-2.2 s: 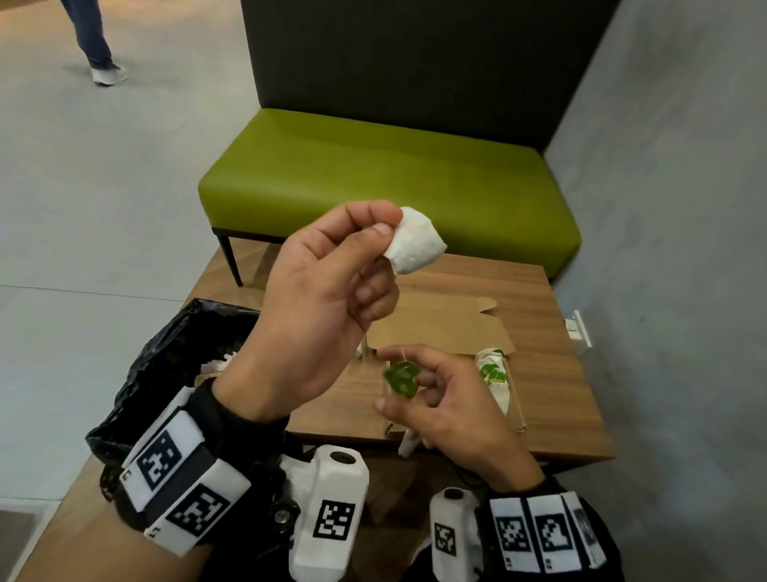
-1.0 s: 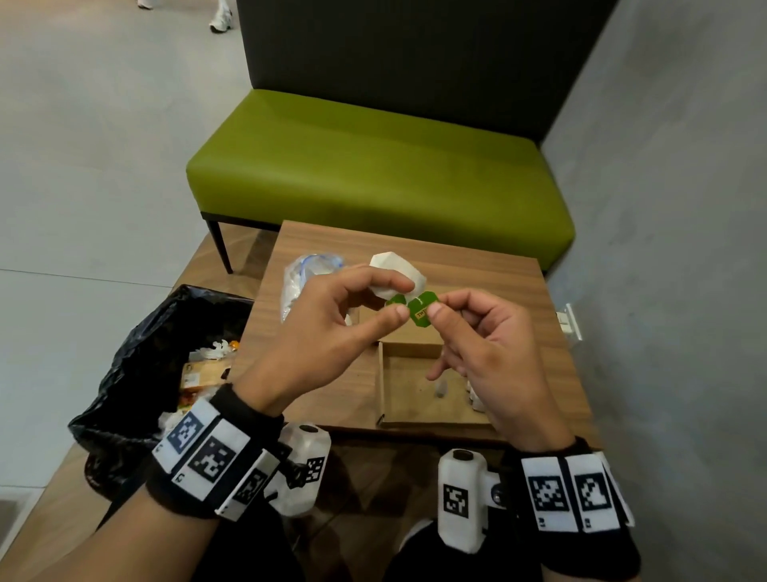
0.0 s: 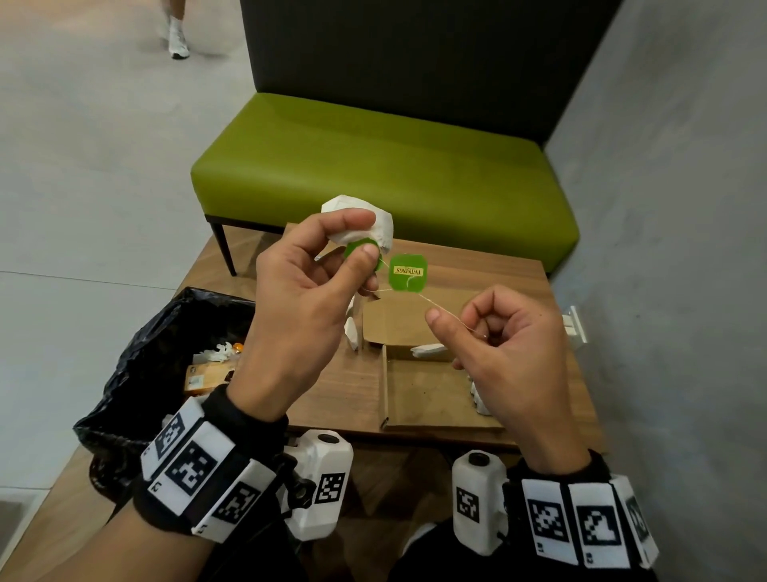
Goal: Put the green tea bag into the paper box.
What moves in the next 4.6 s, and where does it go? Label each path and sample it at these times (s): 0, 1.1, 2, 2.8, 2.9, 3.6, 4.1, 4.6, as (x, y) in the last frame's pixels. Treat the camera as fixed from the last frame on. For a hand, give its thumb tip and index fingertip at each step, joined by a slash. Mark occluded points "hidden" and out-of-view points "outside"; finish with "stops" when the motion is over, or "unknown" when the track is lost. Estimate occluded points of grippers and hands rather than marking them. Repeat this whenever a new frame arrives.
white tea bag with green tag: (360, 222) (367, 204) (374, 215) (375, 217) (370, 217) (367, 214) (359, 220) (352, 207)
white tea bag with green tag: (429, 350) (423, 392) (444, 392) (441, 362) (448, 373) (425, 371) (417, 374) (437, 361)
left hand: (372, 250)/(374, 220) (386, 235)/(384, 204) (391, 233)/(388, 212) (392, 239)/(387, 220) (391, 238)/(384, 218) (390, 240)/(381, 217) (384, 237)/(372, 219) (378, 230)/(362, 208)
right hand: (431, 311)/(459, 334) (432, 331)/(431, 282) (414, 330)/(442, 278) (452, 308)/(448, 327) (462, 310)/(452, 329) (426, 319)/(420, 293) (430, 313)/(423, 325) (450, 310)/(443, 320)

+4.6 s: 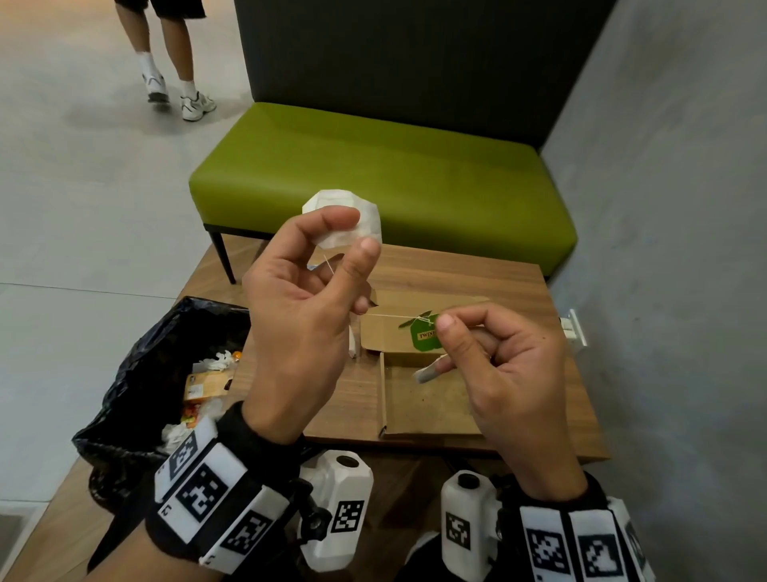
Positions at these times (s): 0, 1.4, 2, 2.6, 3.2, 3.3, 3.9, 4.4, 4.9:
white tea bag with green tag: (343, 218) (402, 248) (371, 219) (354, 192) (353, 234) (355, 279) (345, 350) stops
white tea bag with green tag: (430, 371) (436, 386) (436, 373) (454, 364) (491, 392) (492, 396) (389, 400) (398, 406) (382, 358)
left hand: (369, 241)/(353, 220) (434, 338)/(419, 245) (417, 305)/(388, 211) (410, 269)/(368, 179) (381, 279)/(368, 227) (373, 293)/(376, 273) (342, 364)/(356, 352) (395, 382)/(397, 388) (377, 344)/(377, 355)
right hand: (442, 320)/(435, 330) (472, 306)/(454, 306) (457, 321)/(454, 324) (447, 330)/(459, 327) (478, 309)/(483, 323) (473, 310)/(476, 321) (391, 334)/(386, 337) (390, 333)/(384, 334) (399, 412)/(389, 412)

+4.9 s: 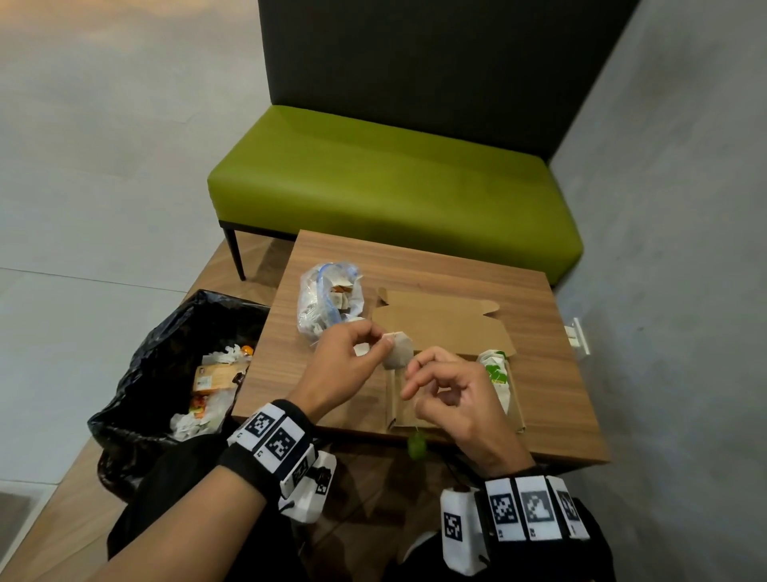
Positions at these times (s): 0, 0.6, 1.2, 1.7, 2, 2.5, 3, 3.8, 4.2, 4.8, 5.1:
white tea bag with green tag: (397, 350) (401, 336) (399, 337) (410, 367) (408, 372) (403, 372) (410, 367) (471, 388) (493, 404) (455, 399) (471, 391)
left hand: (391, 339)/(391, 348) (398, 314)/(401, 326) (394, 314)/(399, 325) (409, 344)/(412, 354) (409, 350)/(412, 356) (399, 344)/(405, 357) (414, 358)/(417, 353) (445, 399)/(451, 399) (442, 425)/(446, 411) (462, 392)/(463, 352) (484, 393)/(485, 372)
right hand: (413, 401)/(404, 400) (384, 380)/(387, 362) (398, 367)/(391, 363) (430, 327)/(431, 329) (425, 333)/(428, 322) (421, 351)/(406, 335) (417, 356)/(423, 324) (481, 377)/(479, 372) (495, 388)/(495, 380) (498, 369)/(501, 362) (501, 339)/(505, 328)

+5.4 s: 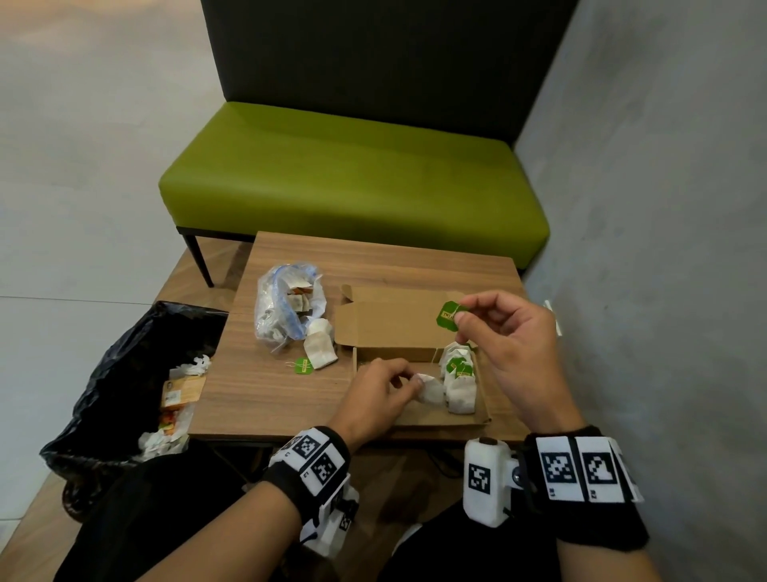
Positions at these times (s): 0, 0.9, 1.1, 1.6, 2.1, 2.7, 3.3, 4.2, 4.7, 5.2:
white tea bag with green tag: (430, 390) (388, 358) (386, 350) (390, 372) (394, 372) (444, 367) (463, 403) stops
left hand: (422, 377)/(424, 379) (381, 338)/(386, 348) (379, 336)/(385, 342) (390, 348)/(392, 358) (392, 349)/(400, 357) (401, 414)/(405, 387) (389, 411)/(395, 403) (313, 333)/(307, 324) (321, 338)/(316, 338) (326, 356)/(323, 353)
right hand: (454, 317)/(457, 305) (411, 350)/(405, 345) (407, 337)/(412, 317) (401, 347)/(396, 338) (407, 354)/(402, 347) (454, 366)/(450, 359) (467, 388)/(462, 383) (398, 373)/(394, 358) (378, 383)/(375, 368) (333, 366)/(333, 346)

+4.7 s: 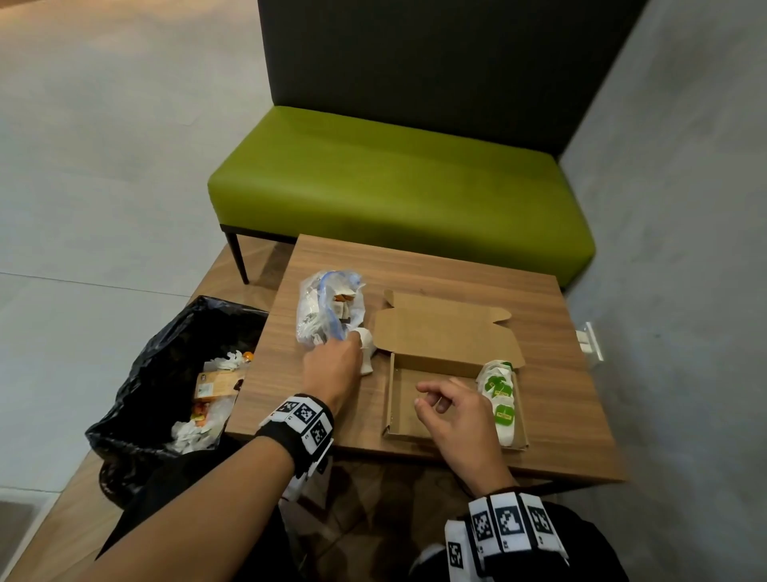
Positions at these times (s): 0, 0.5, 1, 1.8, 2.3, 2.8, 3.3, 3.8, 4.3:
white tea bag with green tag: (364, 359) (361, 377) (369, 370) (378, 346) (398, 389) (404, 410) (405, 415) (406, 412) (422, 408)
left hand: (358, 347)/(352, 347) (368, 369)/(366, 366) (375, 359)/(381, 358) (380, 335)/(385, 331) (401, 368)/(408, 376) (414, 384)/(419, 395) (406, 379)/(420, 394) (407, 404)/(407, 388) (423, 391)/(428, 392)
right hand: (416, 399)/(414, 384) (375, 380)/(375, 359) (385, 373)/(385, 367) (364, 435)/(358, 437) (422, 391)/(391, 376) (421, 359)/(417, 341) (427, 382)/(411, 379) (416, 402)/(412, 375) (430, 391)/(430, 387)

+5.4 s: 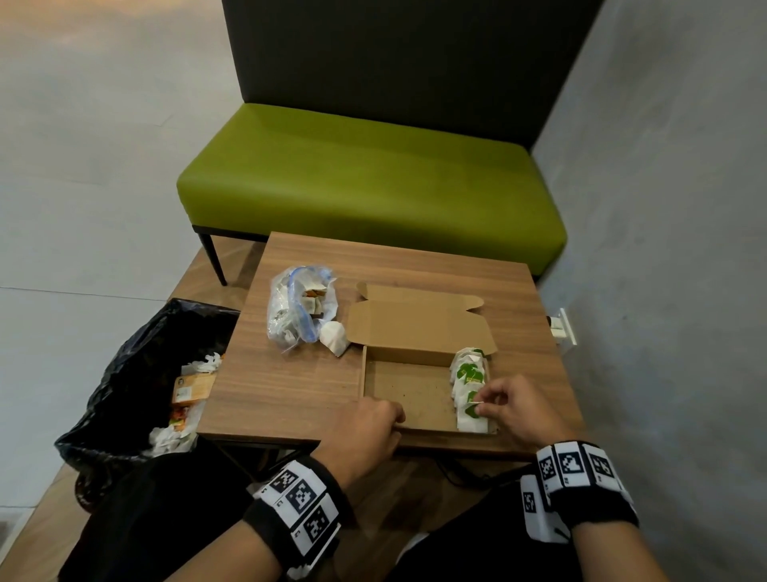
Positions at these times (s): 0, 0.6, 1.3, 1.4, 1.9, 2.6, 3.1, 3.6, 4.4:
left hand: (403, 425)/(411, 406) (402, 418)/(406, 413) (437, 431)/(441, 422) (436, 432)/(440, 423) (431, 432)/(435, 424) (432, 433)/(434, 425) (440, 419)/(443, 410) (306, 300)/(291, 283) (275, 321)/(277, 304)
right hand: (472, 410)/(469, 405) (482, 400)/(483, 375) (465, 444)/(466, 430) (463, 449)/(465, 432) (459, 447)/(463, 425) (459, 437)/(463, 416) (474, 423)/(474, 414) (333, 395)/(332, 388) (317, 343)/(323, 335)

